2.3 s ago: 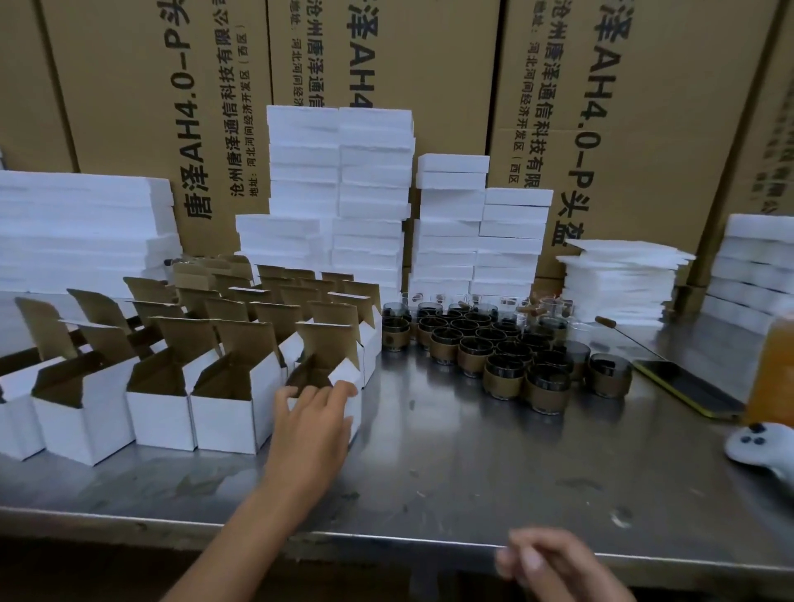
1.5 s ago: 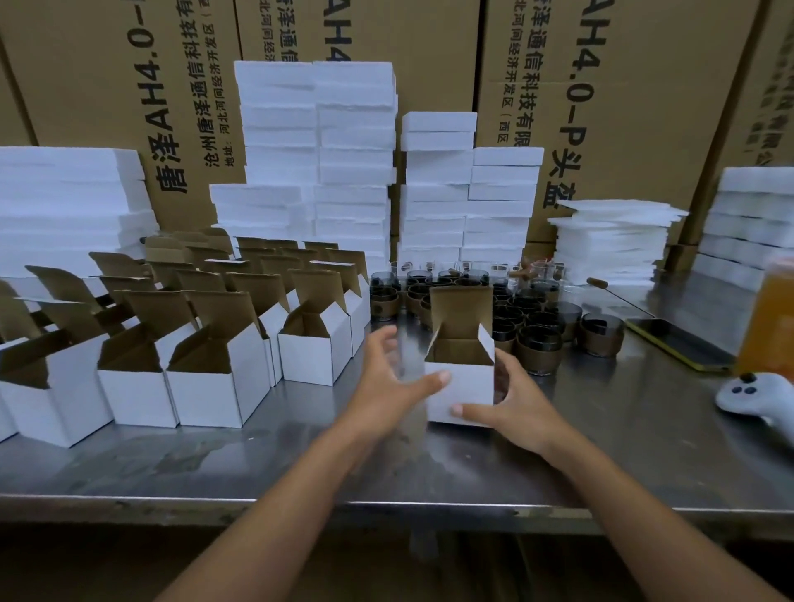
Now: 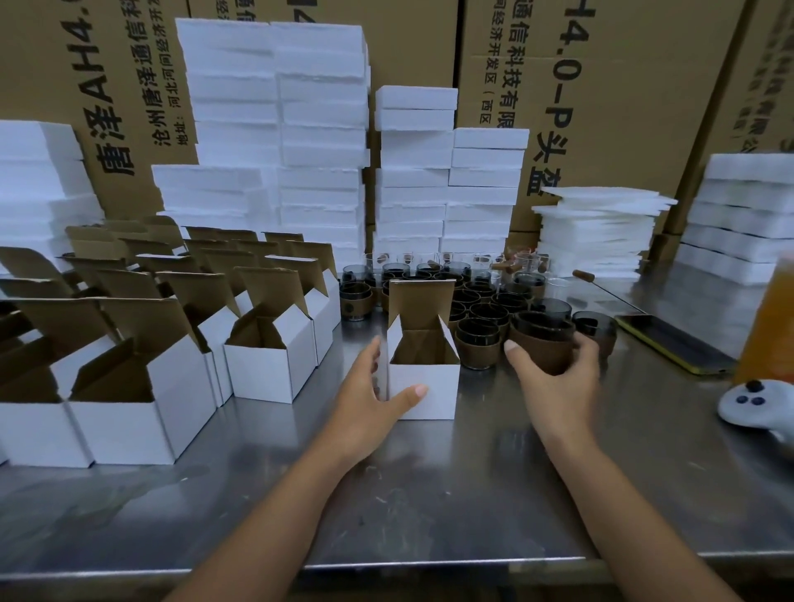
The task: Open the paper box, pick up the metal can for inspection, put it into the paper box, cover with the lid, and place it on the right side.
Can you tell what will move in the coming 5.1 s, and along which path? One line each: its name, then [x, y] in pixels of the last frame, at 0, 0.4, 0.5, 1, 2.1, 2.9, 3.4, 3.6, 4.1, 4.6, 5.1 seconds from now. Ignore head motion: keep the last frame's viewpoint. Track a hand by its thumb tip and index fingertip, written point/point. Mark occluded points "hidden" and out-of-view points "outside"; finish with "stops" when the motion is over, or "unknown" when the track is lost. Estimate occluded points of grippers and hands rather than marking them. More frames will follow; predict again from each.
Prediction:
dark can with brown sleeve: [541, 343] [446, 375] [440, 385] [456, 374] [449, 385] [438, 384] [442, 380] [446, 378] [453, 384] [446, 377] [462, 378]
left hand: [421, 379]/[384, 329] [397, 362]/[408, 371] [413, 373]/[427, 369] [417, 378]/[430, 359] [415, 378]/[429, 360] [413, 388]/[421, 362] [410, 376]/[421, 357] [411, 377]/[427, 361] [419, 383]/[432, 369] [420, 388]/[422, 360] [423, 392]/[421, 353]
right hand: [508, 341]/[555, 325] [446, 380]/[430, 366] [432, 393]/[428, 372] [472, 364]/[432, 367] [409, 407]/[445, 362] [408, 423]/[438, 356] [419, 399]/[433, 361] [447, 384]/[432, 373] [473, 355]/[428, 383] [448, 382]/[444, 362] [430, 390]/[460, 356]

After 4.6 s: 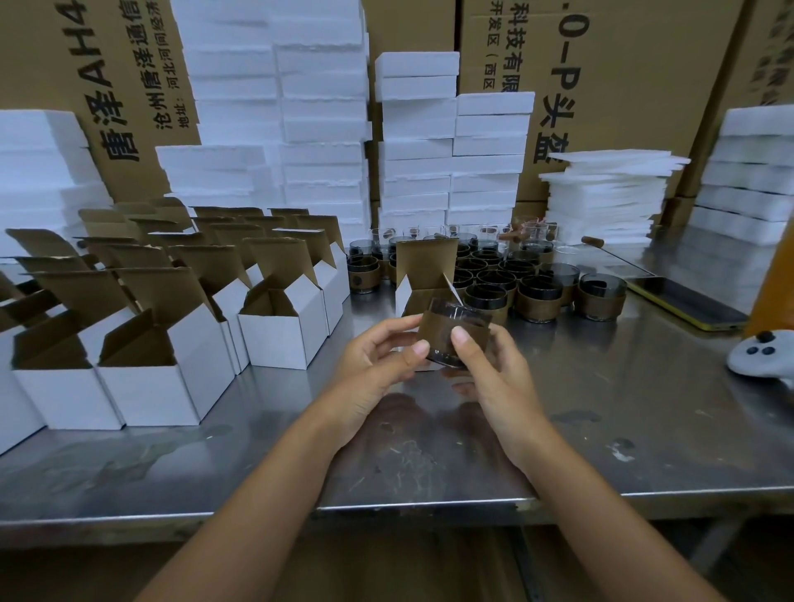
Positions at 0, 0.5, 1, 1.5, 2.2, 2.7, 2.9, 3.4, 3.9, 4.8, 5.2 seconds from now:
white paper box: [422, 308] [422, 308] [422, 308] [432, 346] [438, 350] [436, 350] [436, 349] [438, 346] [441, 343] [444, 351] [444, 356]
dark can with brown sleeve: [454, 333] [469, 335] [470, 335] [459, 316] [455, 293] [444, 294] [443, 296] [437, 315] [443, 329] hidden hidden
left hand: [429, 344]/[430, 319] [432, 347]/[429, 312] [419, 336]/[419, 305] [424, 341]/[416, 338] [431, 342]/[420, 343] [438, 342]/[421, 345] [433, 340]/[420, 346] [434, 337]/[418, 346] [427, 327]/[419, 304] [410, 321]/[429, 306] [423, 321]/[427, 313]
right hand: [456, 336]/[452, 321] [439, 346]/[468, 315] [437, 346]/[472, 312] [435, 335]/[460, 286] [436, 299]/[447, 267] [419, 317]/[447, 263] [427, 320]/[443, 262] [431, 330]/[438, 328] [486, 294]/[478, 271] [470, 317]/[458, 311] [455, 323]/[455, 307]

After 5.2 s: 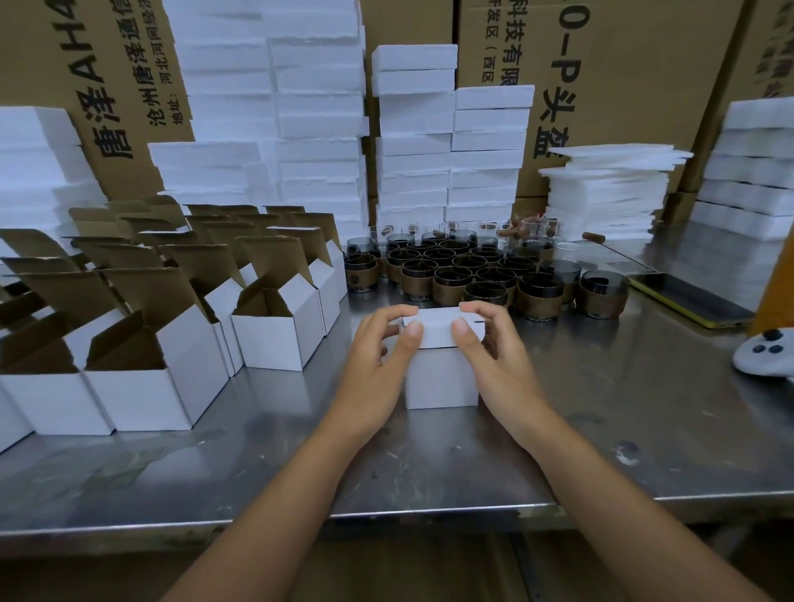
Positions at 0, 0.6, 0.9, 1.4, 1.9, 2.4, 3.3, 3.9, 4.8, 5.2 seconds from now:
white paper box: [442, 360] [440, 361] [438, 362] [434, 361] [466, 346] [623, 326] [646, 311] stops
white paper box: [278, 318] [278, 318] [278, 318] [278, 318] [278, 318] [278, 318] [278, 318] [281, 313] [411, 320] [411, 328]
left hand: [420, 322]/[425, 313] [413, 328]/[423, 318] [407, 331]/[420, 320] [410, 336]/[407, 304] [412, 319]/[403, 310] [392, 323]/[389, 312] [368, 324]/[368, 310] [302, 328]/[276, 297] [429, 318]/[429, 303] [417, 310]/[384, 260]
right hand: [454, 323]/[454, 306] [453, 325]/[455, 315] [467, 324]/[457, 319] [448, 333]/[444, 322] [443, 359]/[481, 323] [604, 334]/[651, 299] [491, 342]/[496, 314] [490, 347]/[487, 341] [411, 361]/[445, 283] [436, 325]/[450, 289]

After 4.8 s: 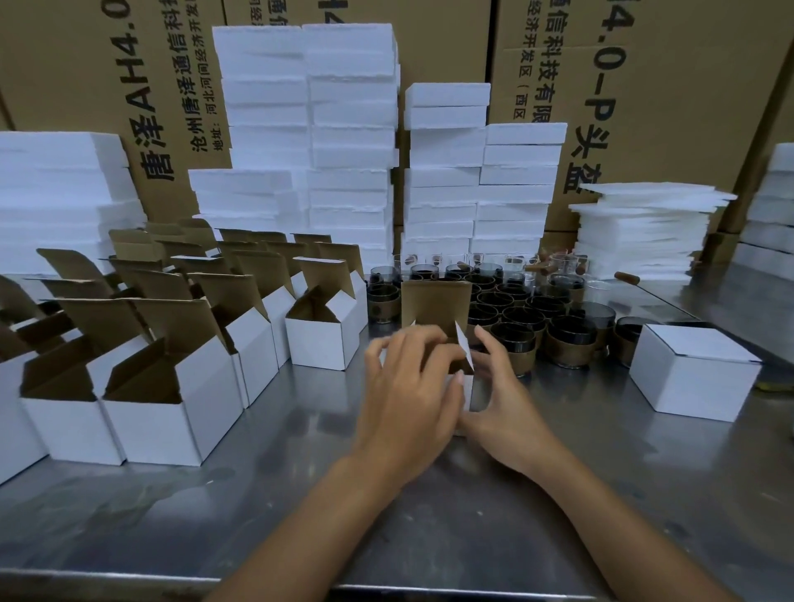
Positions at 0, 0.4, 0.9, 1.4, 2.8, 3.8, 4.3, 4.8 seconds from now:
white paper box: [434, 366] [434, 375] [437, 374] [438, 375] [423, 348] stops
dark can with brown sleeve: [512, 348] [512, 348] [512, 348] [528, 360] [495, 368] [480, 373] [478, 363] [479, 361]
left hand: [453, 366]/[454, 349] [441, 354]/[409, 300] [449, 354]/[428, 316] [448, 360]/[402, 299] [455, 372]/[467, 374] [465, 389]/[467, 370] [462, 378]/[470, 363] [462, 387]/[459, 347]
right hand: [431, 407]/[470, 324] [461, 373]/[476, 333] [509, 378]/[520, 334] [502, 350]/[546, 336] [516, 336]/[471, 346] [490, 365]/[488, 338] [500, 356]/[482, 331] [465, 401]/[481, 328]

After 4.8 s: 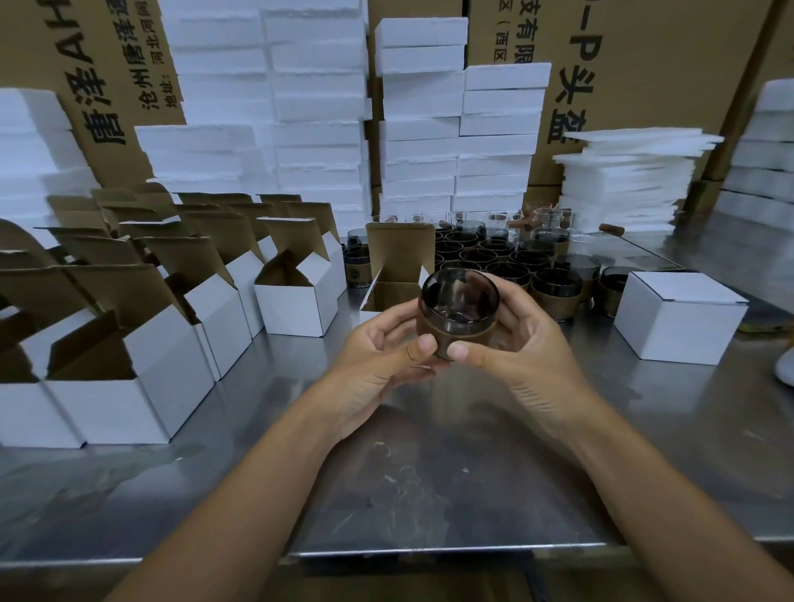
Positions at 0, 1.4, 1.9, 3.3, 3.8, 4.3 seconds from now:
white paper box: [395, 298] [395, 298] [400, 320] [467, 356] stops
dark can with brown sleeve: [458, 312] [486, 309] [508, 297] [474, 305] [467, 329] hidden
left hand: [441, 343]/[440, 304] [442, 333]/[459, 313] [392, 313]/[385, 292] [466, 350]/[449, 339] [463, 348]/[456, 323] [424, 314]/[453, 321]
right hand: [446, 358]/[462, 281] [502, 293]/[459, 303] [505, 301]/[502, 271] [453, 324]/[472, 305] [468, 316]/[452, 322] [484, 312]/[496, 274]

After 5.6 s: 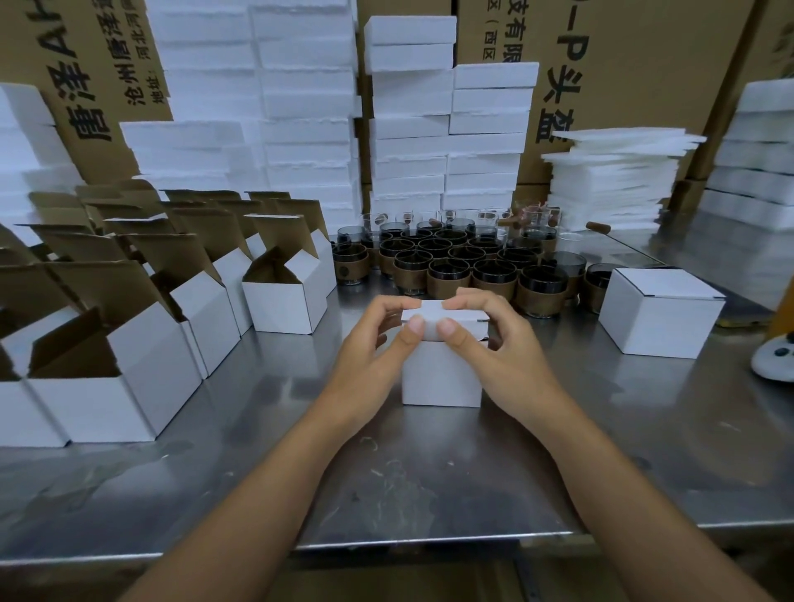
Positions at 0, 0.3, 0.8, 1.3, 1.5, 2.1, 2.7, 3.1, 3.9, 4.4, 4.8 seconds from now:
white paper box: [442, 355] [441, 355] [439, 349] [532, 332] [576, 322] [612, 311] [621, 313] stops
white paper box: [284, 285] [284, 285] [284, 285] [284, 285] [284, 285] [284, 285] [283, 282] [298, 290] [406, 309] [412, 315] [424, 320]
left hand: [424, 316]/[427, 309] [403, 319]/[420, 310] [413, 315]/[412, 301] [397, 302]/[412, 306] [391, 307]/[410, 314] [385, 319]/[391, 322] [295, 293]/[275, 253] [303, 291]/[297, 281] [411, 300]/[387, 263] [408, 298]/[387, 250] [423, 305]/[414, 260]
right hand: [442, 325]/[441, 307] [467, 311]/[441, 316] [412, 342]/[433, 316] [503, 337]/[541, 308] [552, 330]/[586, 300] [582, 322]/[614, 283] [495, 339]/[489, 339] [494, 341]/[490, 342] [496, 340]/[491, 341] [451, 344]/[467, 273] [445, 310]/[464, 258]

